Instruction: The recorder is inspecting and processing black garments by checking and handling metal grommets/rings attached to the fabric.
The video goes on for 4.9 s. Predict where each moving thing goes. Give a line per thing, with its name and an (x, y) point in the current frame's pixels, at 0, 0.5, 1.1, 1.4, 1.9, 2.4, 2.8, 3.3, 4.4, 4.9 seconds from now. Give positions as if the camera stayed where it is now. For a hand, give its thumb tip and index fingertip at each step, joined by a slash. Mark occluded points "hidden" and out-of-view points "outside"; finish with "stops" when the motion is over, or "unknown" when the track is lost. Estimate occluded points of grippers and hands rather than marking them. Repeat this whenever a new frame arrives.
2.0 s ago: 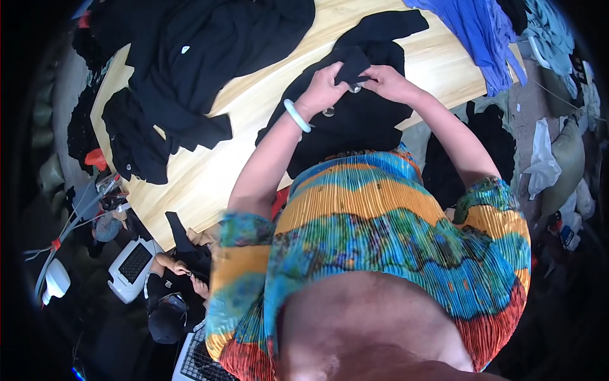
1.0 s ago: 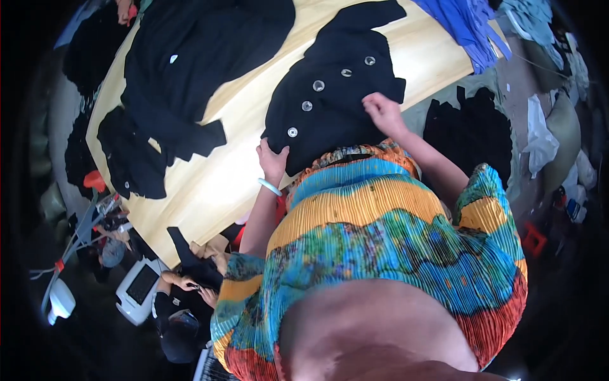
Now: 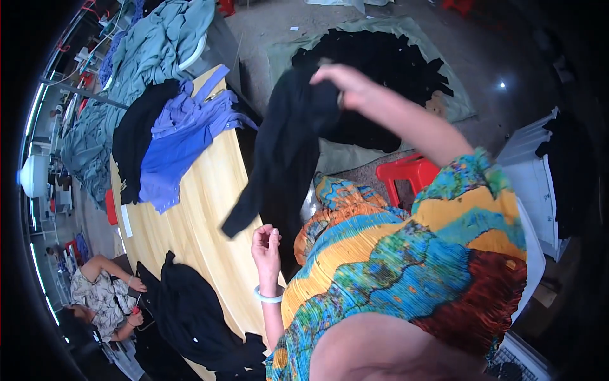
stack of black garments: (136, 129) (136, 129) (136, 129) (136, 129) (122, 139) (126, 142) (135, 148) (130, 153) (138, 202) (197, 248)
left hand: (275, 230)/(273, 228) (285, 225)/(281, 225) (262, 250)/(259, 251) (247, 246)/(245, 248) (181, 181)/(188, 179) (138, 166)/(142, 156) (137, 175)/(145, 161) (140, 182)/(146, 172) (139, 236)/(139, 224) (198, 273)/(200, 259)
right hand: (317, 78)/(314, 77) outside (225, 95)/(228, 89) (180, 108)/(173, 93) (163, 99)/(150, 96) (141, 127)/(140, 129) (162, 102)/(159, 102) (141, 151)/(144, 155) (125, 182)/(123, 173) (224, 250)/(222, 241)

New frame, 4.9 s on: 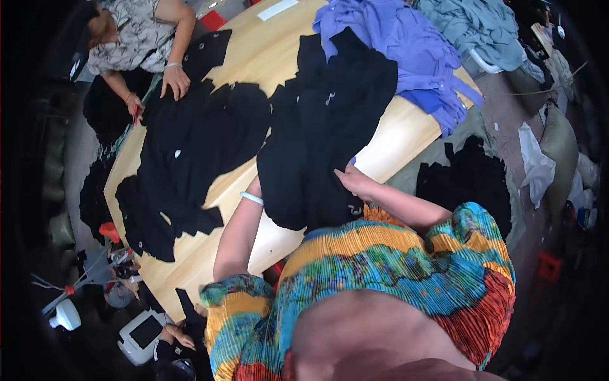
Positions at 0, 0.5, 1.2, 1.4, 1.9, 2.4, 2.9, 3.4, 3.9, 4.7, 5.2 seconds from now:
stack of black garments: (319, 133) (297, 153) (307, 113) (336, 107) (318, 158) (338, 128) (278, 161) (267, 244) stops
black buttoned cardigan: hidden hidden hidden hidden hidden hidden hidden (269, 187) (260, 182) (287, 182) (278, 191)
left hand: (273, 134)/(290, 130) (238, 200)/(249, 190) (262, 242)/(272, 235) (254, 239)/(265, 232) (253, 166)/(266, 169) (308, 143)/(322, 145) (262, 120)/(271, 113) (214, 227)/(211, 227) (231, 222)/(211, 218) (287, 244)/(285, 241) (272, 216)/(259, 213)
right hand: (333, 169)/(334, 157) (351, 147)/(337, 157) (392, 53)/(380, 55) (426, 42)/(410, 38) (300, 192)/(302, 193) (346, 163)/(337, 168) (332, 157)/(311, 167) (302, 182)/(302, 175) (271, 131)/(262, 128) (376, 78)/(364, 69) (271, 165)/(263, 155)

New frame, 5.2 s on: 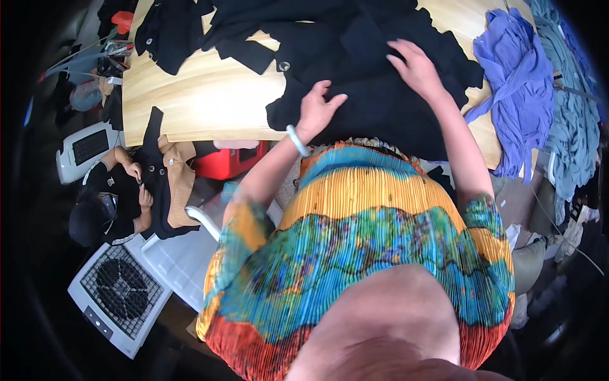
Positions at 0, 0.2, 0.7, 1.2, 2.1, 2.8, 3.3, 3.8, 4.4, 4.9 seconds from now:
black buttoned cardigan: (371, 81) (363, 80) (365, 70) (367, 78) (369, 71) (374, 74) (442, 58) (466, 111) (393, 84) (403, 72)
left hand: (343, 95)/(328, 81) (375, 136)/(379, 128) (372, 113)/(368, 112) (299, 49)/(289, 57) (293, 7)/(300, 15) (339, 101)/(340, 76) (347, 12)/(348, 10) (432, 28)/(470, 43) (373, 46)/(376, 55) outside
right hand: (392, 57)/(392, 43) (361, 39)/(372, 17) (372, 121)/(365, 91) (400, 126)/(400, 113) (370, 83)/(356, 64) (403, 74)/(401, 69) unknown

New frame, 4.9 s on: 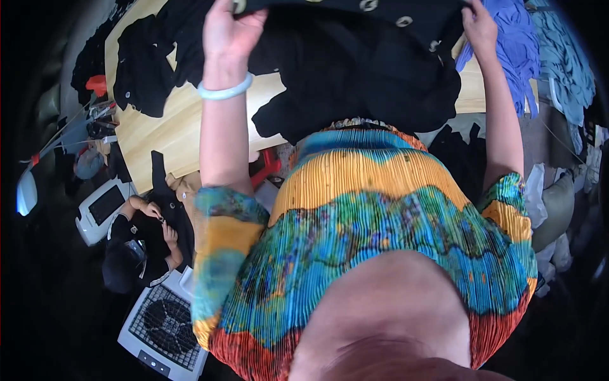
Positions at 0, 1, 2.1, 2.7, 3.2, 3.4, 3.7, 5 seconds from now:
black buttoned cardigan: (357, 43) (359, 48) (342, 52) stops
left hand: outside (282, 28)/(281, 47) (298, 60)/(303, 73) (295, 54)/(298, 59) (289, 70)/(298, 71) (291, 59)/(300, 64) (291, 55)/(299, 60) (305, 53)/(301, 62)
right hand: (465, 9)/outside (322, 62)/(323, 47) (321, 98)/(319, 78) (327, 87)/(328, 72) (334, 100)/(317, 89) (329, 94)/(317, 79) (328, 100)/(318, 83) (326, 73)/(323, 66)

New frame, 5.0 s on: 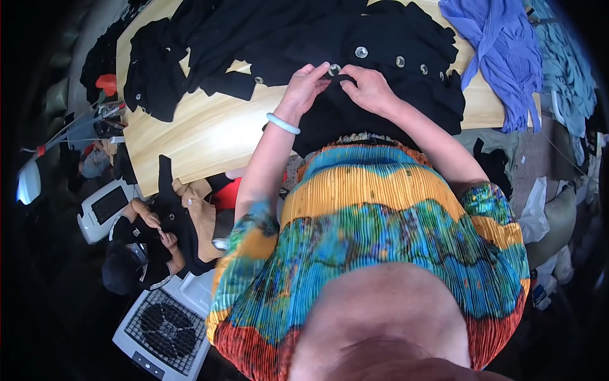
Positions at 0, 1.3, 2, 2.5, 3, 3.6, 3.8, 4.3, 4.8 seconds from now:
black buttoned cardigan: (362, 62) (387, 63) (368, 62) (363, 67) (372, 66) (373, 77) (370, 80) (377, 75) (388, 82)
left hand: (327, 62)/(322, 70) (341, 81)/(338, 83) (332, 91)/(319, 91) (327, 89)/(326, 83) (317, 77)/(309, 81) (266, 58)/(274, 51) (266, 63)/(275, 57) (251, 71)/(258, 63) (319, 107)/(310, 112)
right hand: (346, 83)/(343, 76) (344, 80)/(346, 73) (342, 90)/(349, 89) (342, 82)/(353, 86) (327, 74)/(325, 80) (456, 100)/(451, 91) (446, 82)/(442, 79) (464, 67)/(468, 76) (488, 41)/(495, 46)

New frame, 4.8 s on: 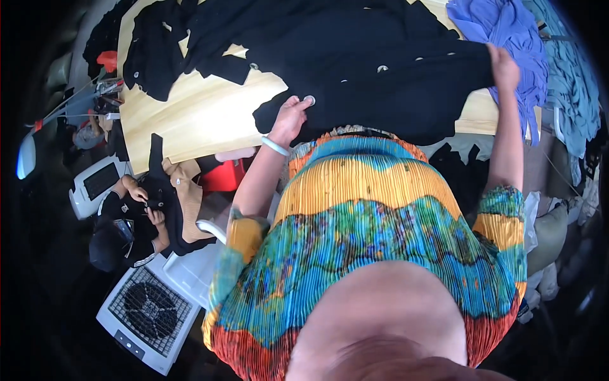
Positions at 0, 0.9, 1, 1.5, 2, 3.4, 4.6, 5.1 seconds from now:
left hand: (309, 98)/(300, 102) (340, 77)/(338, 68) (342, 75)/(337, 70) (348, 90)/(341, 83) (349, 80)/(346, 75) (335, 92)/(338, 78) (382, 75)/(376, 70) (387, 88)/(382, 70)
right hand: (490, 47)/(497, 53) (363, 102)/(361, 100) (364, 99)/(360, 95) (363, 96)/(360, 92) (360, 89)/(361, 79) (371, 92)/(372, 82) (389, 88)/(390, 80) (391, 86)/(392, 80)

